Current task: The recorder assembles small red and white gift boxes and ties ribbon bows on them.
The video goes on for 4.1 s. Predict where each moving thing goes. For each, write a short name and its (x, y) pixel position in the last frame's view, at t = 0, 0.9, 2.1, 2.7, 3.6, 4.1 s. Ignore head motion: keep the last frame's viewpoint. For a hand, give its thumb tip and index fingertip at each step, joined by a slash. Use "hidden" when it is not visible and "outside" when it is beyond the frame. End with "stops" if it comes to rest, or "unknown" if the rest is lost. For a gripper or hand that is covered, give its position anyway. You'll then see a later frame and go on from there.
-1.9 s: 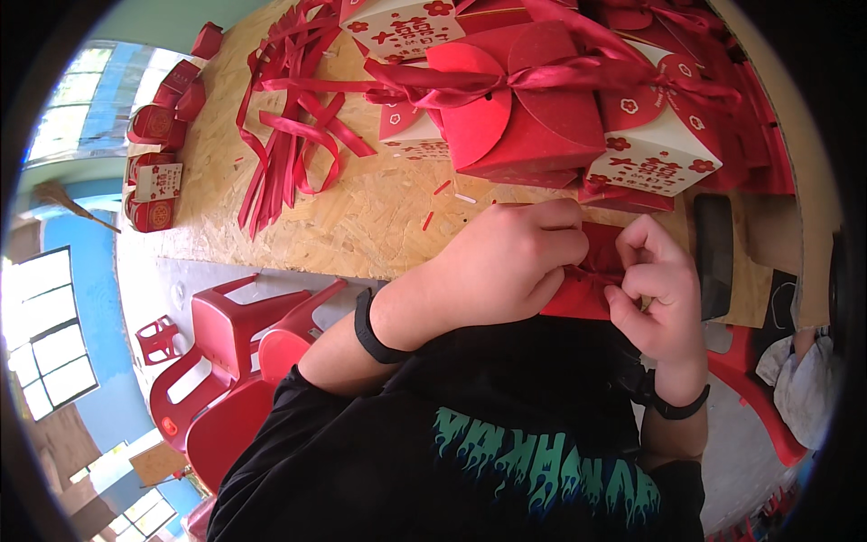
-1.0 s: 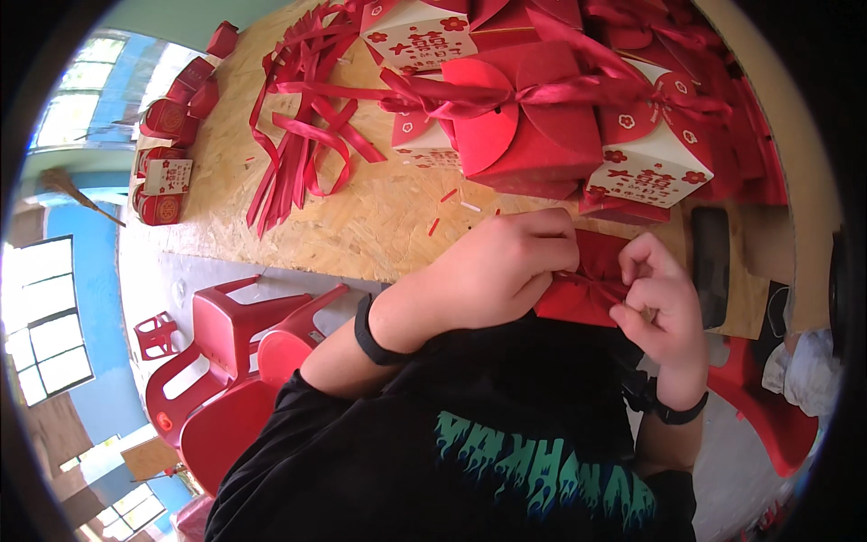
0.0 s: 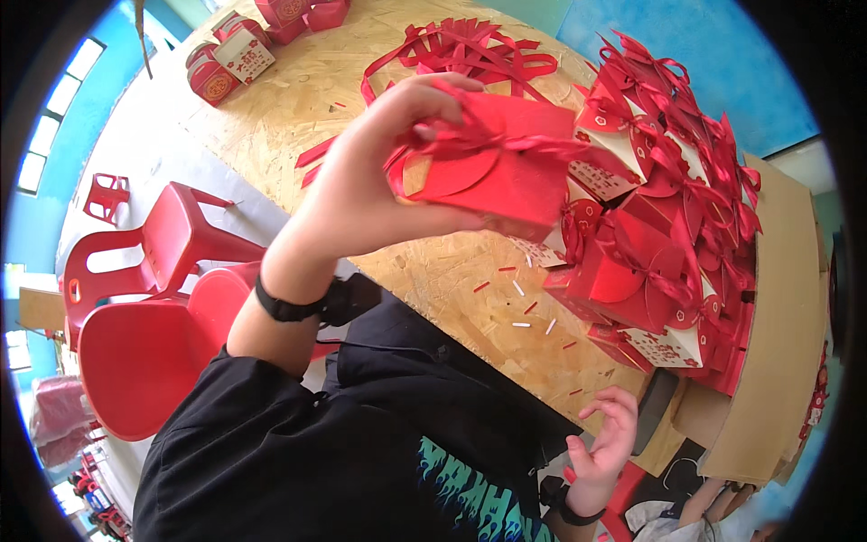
red gift box with ribbon bow: (494, 163) (578, 198) (576, 191) stops
white and red floral gift box: (244, 57) (244, 57) (241, 58) (249, 63) (524, 362) (589, 387)
left hand: (471, 220)/(463, 127) (558, 235)/(552, 103) (260, 70)/(240, 51) (236, 74)/(233, 49) (450, 367)/(458, 366) (524, 366)/(544, 368)
right hand: (564, 433)/(604, 399) (566, 413)/(587, 389) (580, 421)/(588, 403) (570, 424)/(579, 407) (568, 434)/(593, 403) (568, 462)/(592, 398)

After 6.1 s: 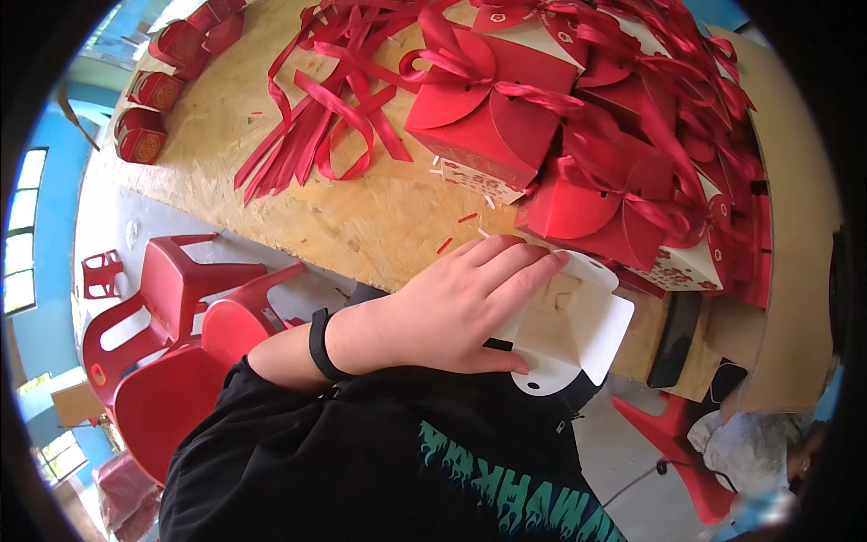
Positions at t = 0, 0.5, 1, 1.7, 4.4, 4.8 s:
left hand: (519, 358)/(562, 251) (526, 360)/(564, 257) (531, 362)/(567, 274) (537, 361)/(573, 277) (533, 359)/(559, 279) (537, 358)/(562, 287)

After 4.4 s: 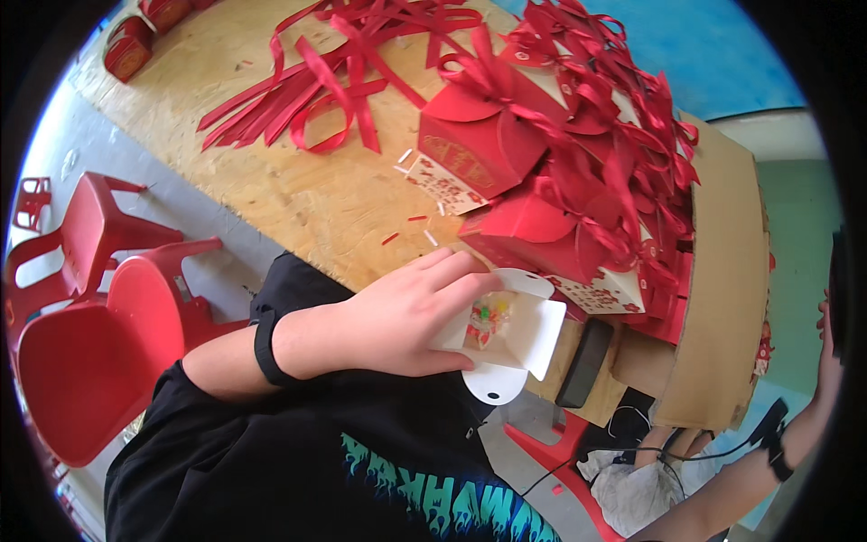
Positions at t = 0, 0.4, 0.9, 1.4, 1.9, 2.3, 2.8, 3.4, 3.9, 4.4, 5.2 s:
white and red floral gift box: (504, 332) (506, 338) (515, 334) (513, 335) (517, 338) (517, 337) (510, 335) (496, 331) (505, 324) (520, 319) (490, 318)
left hand: (460, 361)/(499, 288) (464, 361)/(499, 296) (470, 362)/(503, 297) (472, 362)/(503, 299) (475, 362)/(509, 295) (475, 363)/(512, 293) (475, 360)/(509, 291) (470, 368)/(512, 299) (479, 390)/(509, 342) (478, 360)/(500, 334) (365, 193)/(364, 160)
right hand: (824, 302)/(824, 292) (721, 339)/(718, 336) (689, 369)/(687, 368) (687, 361)/(686, 360) (777, 279)/(778, 274) (738, 404)/(749, 382) (598, 406)/(570, 381) (533, 438)/(518, 384) (508, 406)/(506, 367) (520, 358)/(559, 315) (502, 365)/(530, 326)

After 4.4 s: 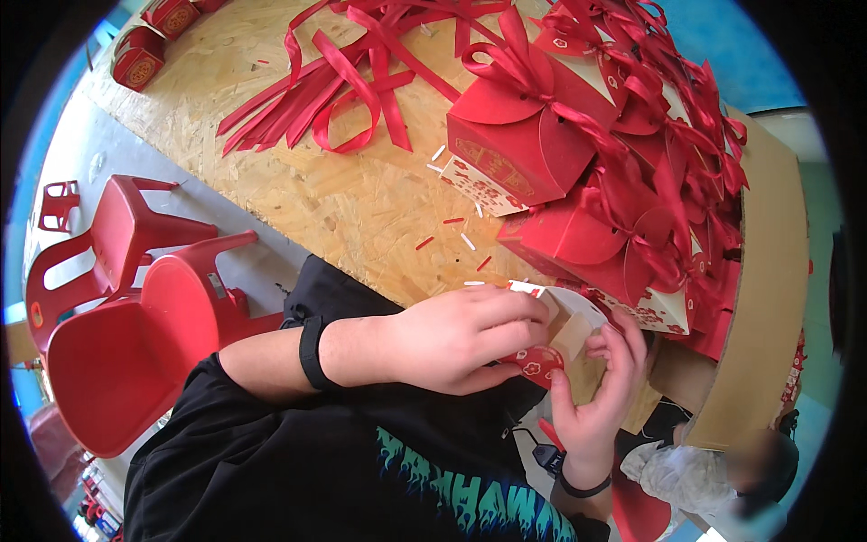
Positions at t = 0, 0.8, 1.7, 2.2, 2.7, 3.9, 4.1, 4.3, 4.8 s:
white and red floral gift box: (558, 336) (526, 331) (538, 336) (538, 336) (538, 336) (538, 336) (538, 336) (538, 336) (540, 349)
red satin ribbon: (363, 92) (363, 92) (458, 328) (538, 427) (522, 400) (505, 460) (558, 441) (564, 421) (592, 388)
left hand: (512, 371)/(536, 346) (392, 192)/(388, 156) (458, 411)/(476, 419) (482, 472)/(491, 462) (484, 462)/(520, 405) (518, 445)/(541, 439) (523, 439)/(545, 432) (530, 418)/(562, 397) (506, 406)/(537, 362)
right hand: (556, 367)/(598, 325) (537, 374)/(568, 334) (556, 432)/(593, 382) (538, 503)/(537, 471) (507, 477)/(511, 470) (508, 439)/(533, 409) (528, 424)/(547, 409) (556, 414)/(572, 404) (606, 374)/(616, 367)

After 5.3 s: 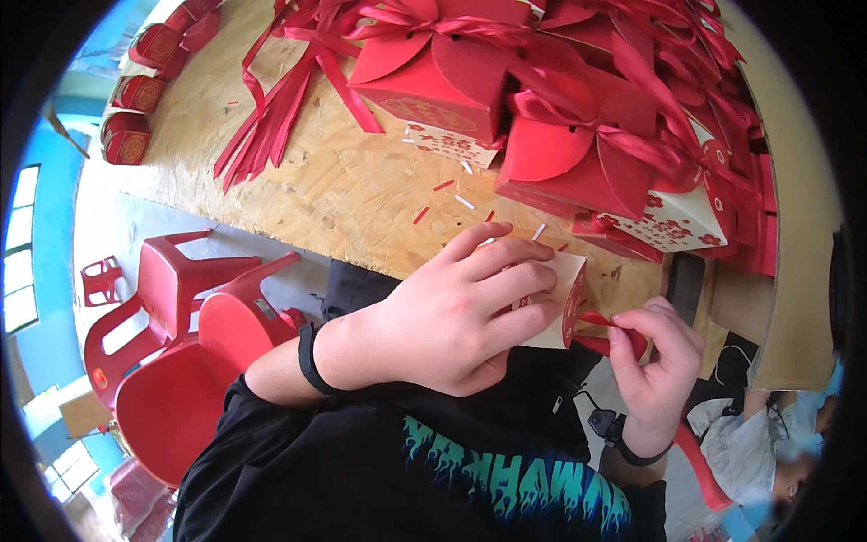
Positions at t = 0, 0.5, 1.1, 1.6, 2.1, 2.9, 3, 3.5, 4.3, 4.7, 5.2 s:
white and red floral gift box: (553, 301) (558, 302) (558, 310) (556, 317) (533, 297) (525, 296) (525, 296) (525, 296) (539, 294) (536, 298) (519, 300)
red satin ribbon: (616, 332) (613, 320) (607, 334) (587, 323) (412, 296) (544, 294) (536, 302) (559, 302) (595, 289) (587, 322) (537, 298)
left hand: (503, 340)/(549, 312) (514, 319)/(555, 291) (541, 314)/(566, 290) (543, 307)/(555, 296) (271, 294)/(280, 258) (480, 422)/(487, 425) (484, 407)/(492, 410) (503, 373)/(516, 382) (522, 342)/(540, 279) (493, 312)/(510, 240) (497, 315)/(506, 245)
right hand: (613, 325)/(620, 316) (618, 317)/(623, 307) (592, 321)/(597, 309) (567, 338)/(591, 282) (551, 346)/(581, 265) (504, 444)/(524, 396) (501, 433)/(517, 403) (529, 390)/(549, 383) (555, 352)/(567, 347) (545, 317)/(566, 294) (543, 300)/(544, 244)

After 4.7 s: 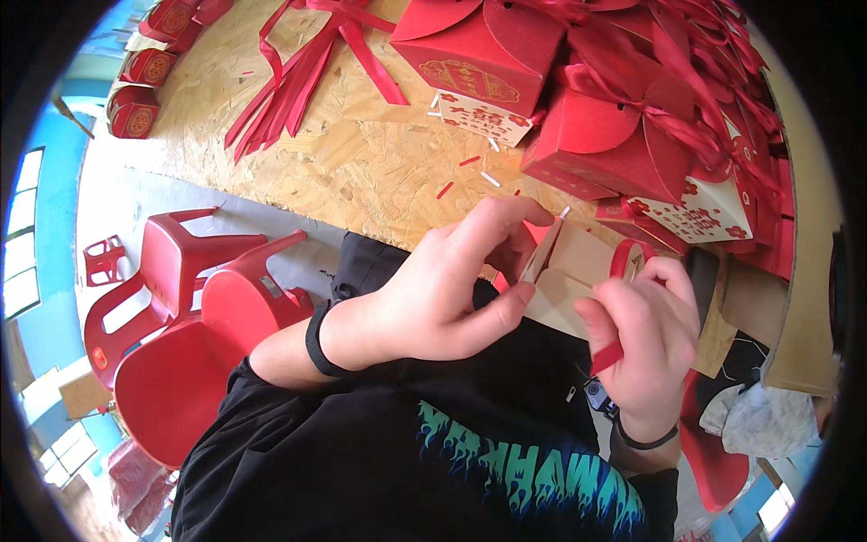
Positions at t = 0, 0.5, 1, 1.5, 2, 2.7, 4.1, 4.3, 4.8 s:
white and red floral gift box: (566, 278) (551, 278) (555, 281) (553, 281) (549, 283) (548, 273) (580, 288) (585, 293) (572, 296)
red satin ribbon: (616, 305) (567, 278) (566, 275) (561, 270) (582, 287) (390, 218) (584, 279) (612, 287) (596, 273)
left hand: (521, 290)/(541, 217) (525, 293)/(538, 221) (524, 311)/(538, 227) (525, 309)/(539, 228) (522, 293)/(541, 233) (131, 195)/(104, 136) (558, 277)/(570, 260) (572, 298)/(586, 281) (572, 257)/(584, 246)
right hand: (573, 298)/(598, 275) (573, 281)/(577, 223) (584, 258)/(588, 250) (581, 252)/(586, 246) (566, 273)/(569, 264) (507, 325)/(582, 225) (644, 331)/(651, 298) (635, 327)/(638, 304) (598, 333)/(602, 318)

